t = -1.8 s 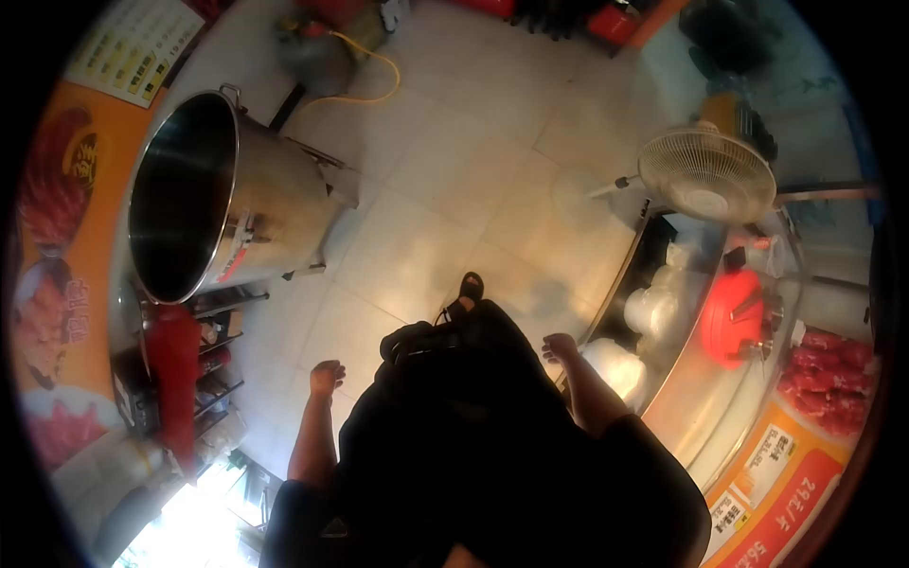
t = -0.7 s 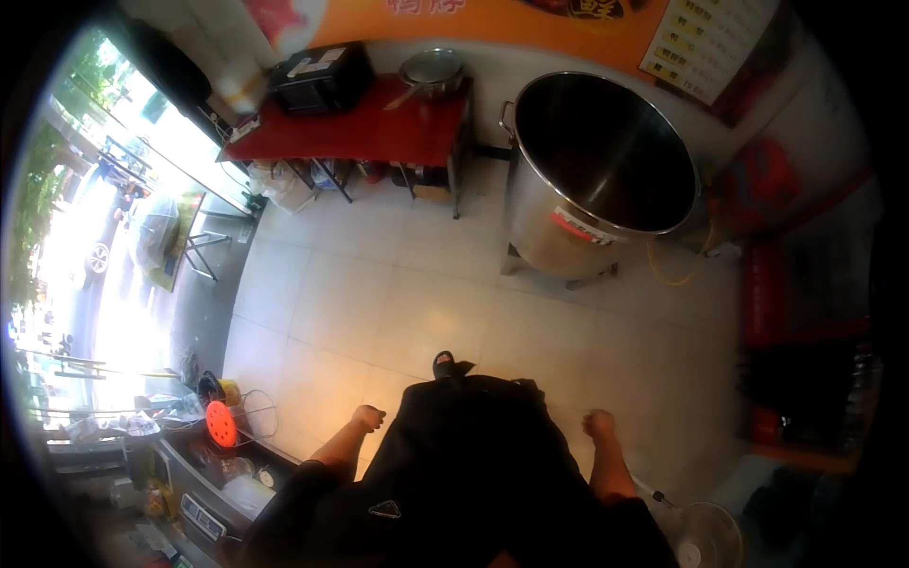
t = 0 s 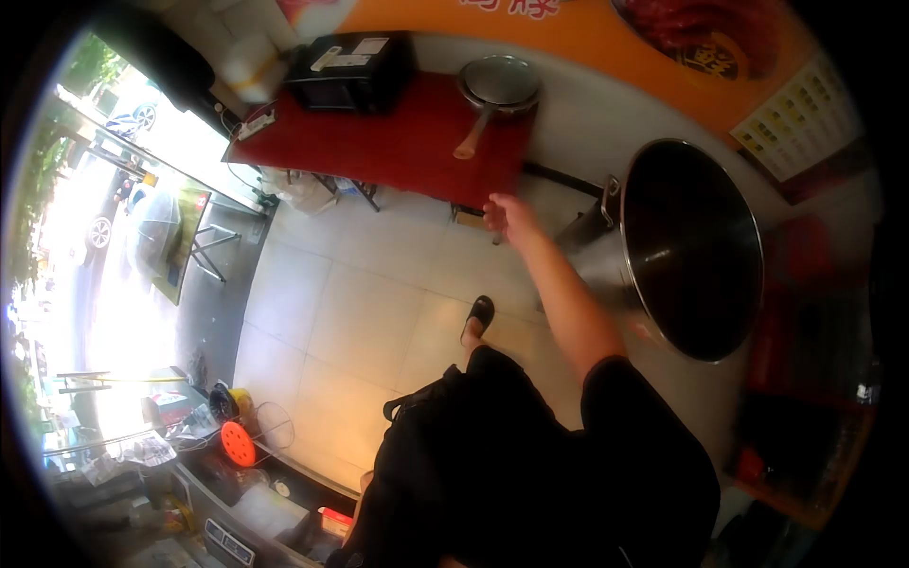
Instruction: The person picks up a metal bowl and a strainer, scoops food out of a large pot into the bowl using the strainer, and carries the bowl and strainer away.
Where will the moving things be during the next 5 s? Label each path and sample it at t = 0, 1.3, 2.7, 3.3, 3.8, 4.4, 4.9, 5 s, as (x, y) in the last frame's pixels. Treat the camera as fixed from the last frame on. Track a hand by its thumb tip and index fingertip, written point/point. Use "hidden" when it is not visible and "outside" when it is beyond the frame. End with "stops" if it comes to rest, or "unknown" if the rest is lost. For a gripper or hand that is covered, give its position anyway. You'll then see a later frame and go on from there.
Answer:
stainless steel bowl: (503, 99) (497, 88) (612, 169) (626, 198) (641, 216) (643, 217) stops
long-handled mesh strainer: (498, 81) (631, 95) (753, 265) (681, 240) (661, 282) (621, 301) (609, 249) (612, 239)
left hand: (382, 462)/(382, 464) (481, 103)/(481, 108) (556, 173)/(555, 175) (579, 211)/(571, 214) (602, 244)/(590, 248) (609, 247)/(593, 251) stops
right hand: (494, 199)/(489, 203) (528, 197)/(532, 221) (706, 392)/(700, 400) (743, 307)/(748, 304) (726, 295)/(725, 291) (693, 332)/(705, 330) (642, 299)/(650, 309) (641, 287)/(647, 297)

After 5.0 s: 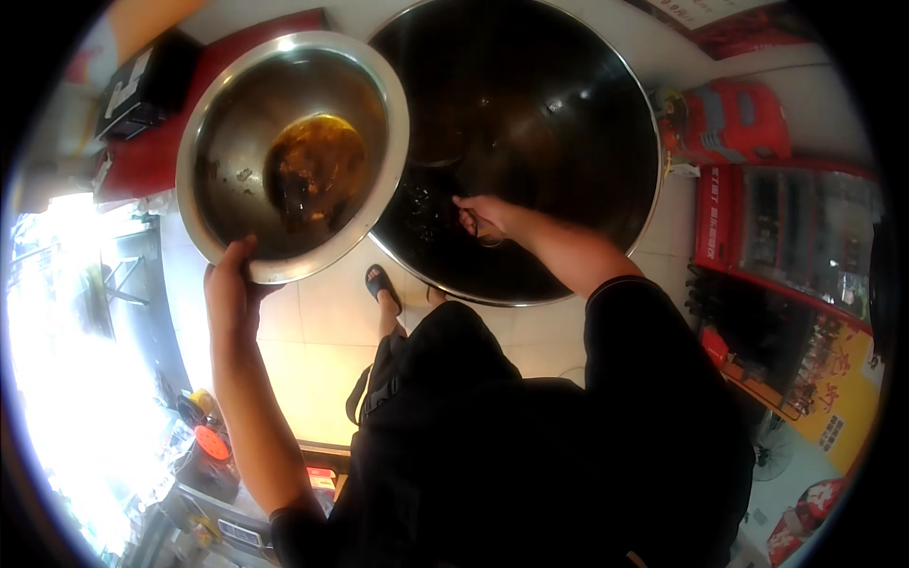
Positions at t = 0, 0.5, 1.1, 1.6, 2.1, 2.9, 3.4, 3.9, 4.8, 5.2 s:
stainless steel bowl: (293, 156) (297, 155) (300, 156) (305, 151) stops
long-handled mesh strainer: (433, 139) (477, 113) (497, 126) (461, 185) (488, 148) (460, 111) (503, 110) (505, 198) (439, 157) (475, 112)
left hand: (249, 240)/(261, 239) (247, 238)/(259, 235) (243, 224)/(257, 221) (245, 224)/(260, 221) (249, 225)/(260, 218) (250, 227)/(264, 223) (248, 224)/(261, 225) (249, 223)/(261, 224) (251, 225)/(265, 225) (250, 222)/(260, 217)
right hand: (453, 201)/(464, 212) (481, 190)/(490, 202) (528, 215)/(541, 234) (458, 216)/(461, 222) (478, 205)/(481, 211) (534, 208)/(543, 210) (625, 155)/(631, 154) (617, 189)/(623, 186) (510, 228)/(519, 227) (537, 227)/(545, 227)

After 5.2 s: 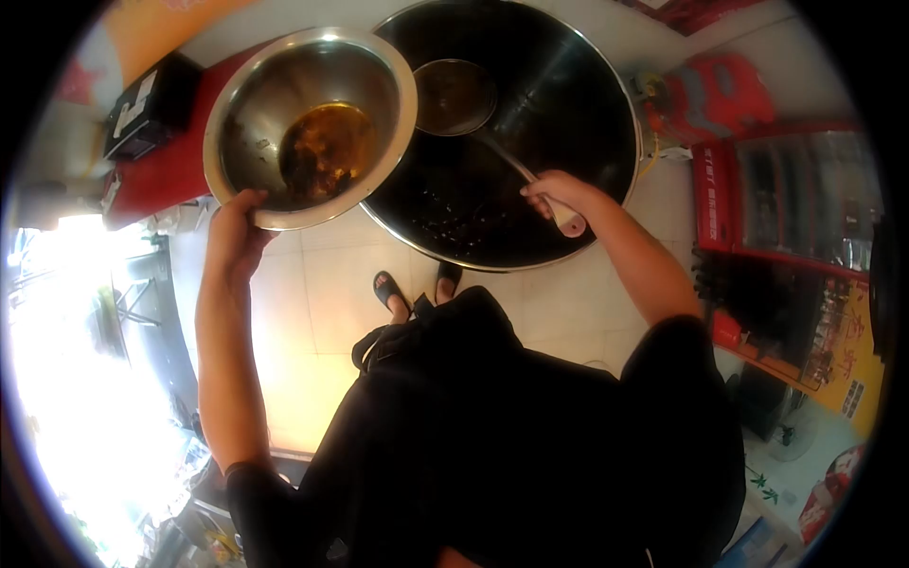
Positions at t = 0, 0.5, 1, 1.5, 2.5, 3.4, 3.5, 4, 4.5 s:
stainless steel bowl: (311, 128) (373, 83) (434, 124) (434, 128) (436, 124) (435, 124) (436, 127) (449, 125) (463, 121)
long-handled mesh strainer: (454, 97) (568, 88) (457, 99) (414, 122) (418, 113) (401, 134) (404, 128) (419, 133) (470, 98)
left hand: (259, 191)/(268, 191) (324, 121)/(327, 117) (411, 150)/(414, 145) (406, 155)/(413, 153) (408, 154)/(413, 147) (408, 150)/(415, 145) (407, 152)/(415, 147) (420, 151)/(429, 146) (427, 146)/(432, 145)
right hand: (523, 194)/(531, 193) (607, 291)/(608, 290) (578, 341)/(603, 295) (554, 354)/(576, 294) (545, 358)/(566, 294) (533, 364)/(556, 301) (534, 360)/(550, 300) (539, 367)/(565, 305) (549, 370)/(578, 303)

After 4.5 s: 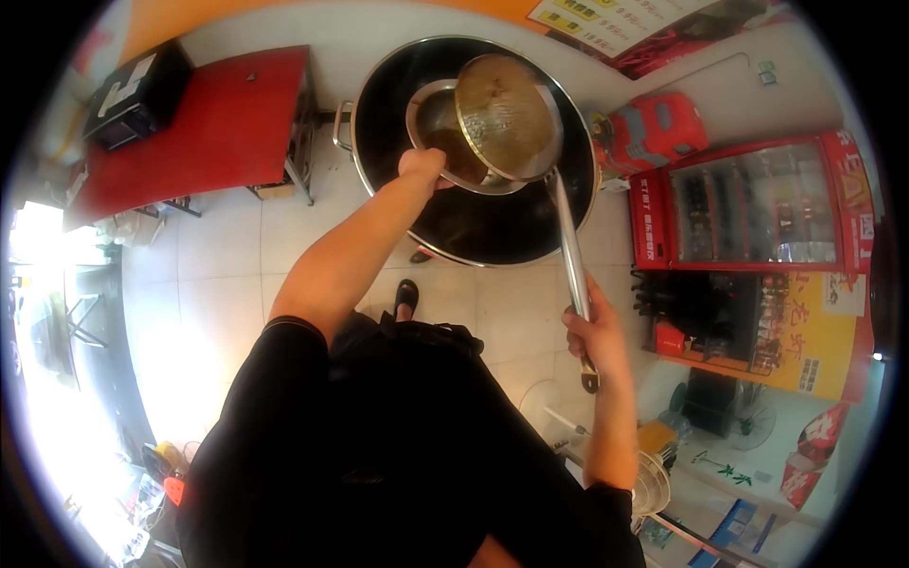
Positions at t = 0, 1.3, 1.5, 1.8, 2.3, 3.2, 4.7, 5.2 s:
stainless steel bowl: (472, 139) (375, 117) (376, 117) (372, 117) stops
long-handled mesh strainer: (506, 116) (482, 142) (477, 152) (462, 153) (433, 142) (465, 116) (430, 152) (444, 128)
left hand: (440, 157)/(441, 157) (326, 158)/(324, 161) (330, 156)/(324, 159) (328, 156)/(325, 159) (326, 160)/(323, 162) (323, 162)/(323, 165) (322, 165)/(317, 164) (329, 162)/(326, 161)
right hand: (567, 324)/(580, 272) (516, 173)/(518, 179) (506, 201)/(509, 207) (496, 206)/(502, 208) (457, 196)/(468, 198) (540, 137)/(538, 133) (445, 218)/(459, 220) (461, 193)/(467, 197)

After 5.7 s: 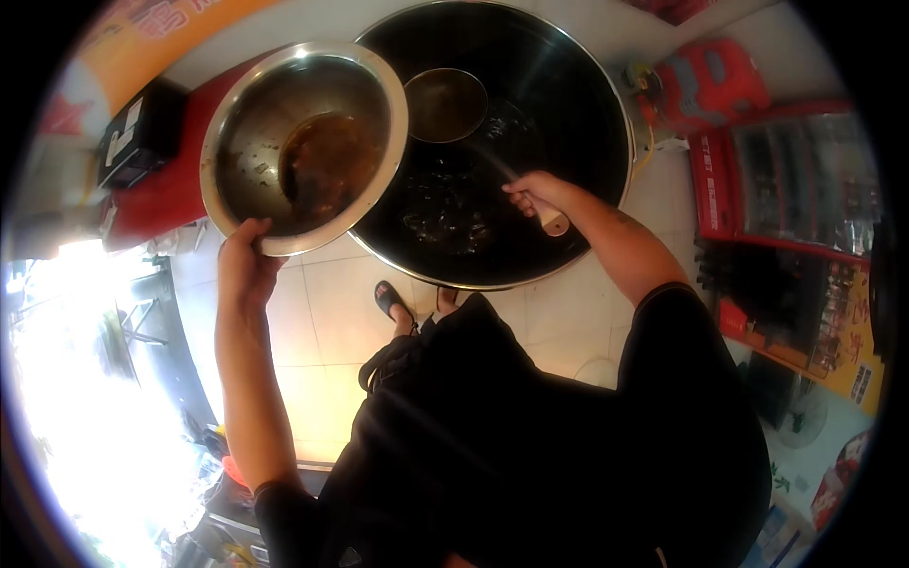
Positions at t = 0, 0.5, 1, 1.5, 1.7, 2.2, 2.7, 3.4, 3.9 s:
stainless steel bowl: (304, 148) (315, 142) (347, 94) (423, 116) (422, 118) (421, 113) (422, 115) (427, 122) (427, 130)
long-handled mesh strainer: (445, 105) (479, 118) (548, 97) (401, 107) (402, 95) (389, 103) (392, 107) (403, 106) (393, 124)
left hand: (263, 219)/(270, 215) (264, 206)/(270, 203) (300, 126)/(305, 128) (387, 134)/(399, 130) (387, 140)/(399, 134) (387, 140)/(396, 134) (384, 142)/(396, 138) (391, 146)/(401, 142) (389, 151)/(400, 148)
right hand: (504, 189)/(514, 191) (548, 243)/(556, 246) (562, 349)/(572, 333) (504, 353)/(538, 303) (501, 351)/(534, 300) (486, 353)/(519, 298) (485, 353)/(517, 299) (481, 364)/(514, 310) (472, 370)/(502, 317)

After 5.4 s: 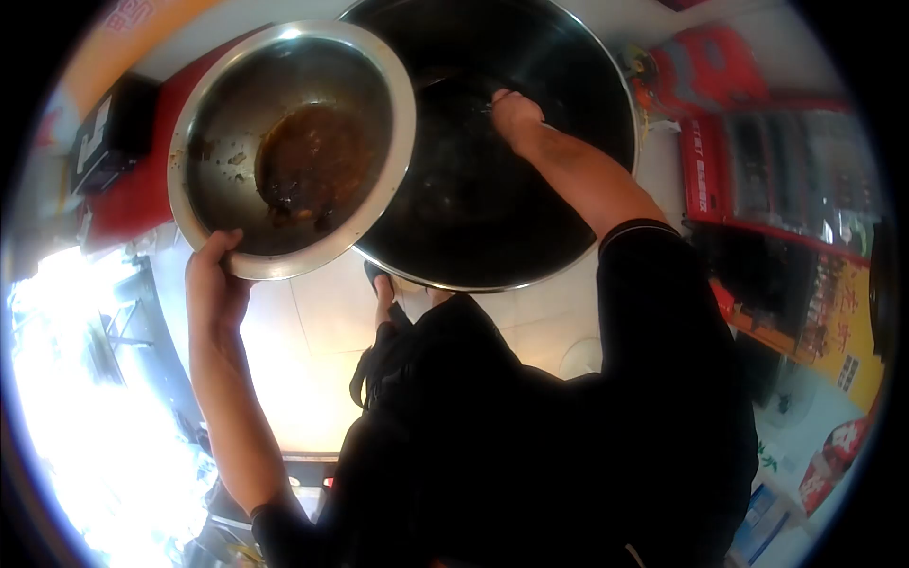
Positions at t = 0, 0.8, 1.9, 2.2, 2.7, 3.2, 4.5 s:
long-handled mesh strainer: (439, 85) hidden (443, 87) (451, 85) (461, 73) (471, 132) (425, 101)
right hand: (509, 116)/(509, 95) (555, 205)/(568, 204) (469, 179)/(475, 184) (490, 186)/(497, 189) (542, 134)/(543, 125) (527, 191)/(529, 199) (499, 174)/(513, 177)

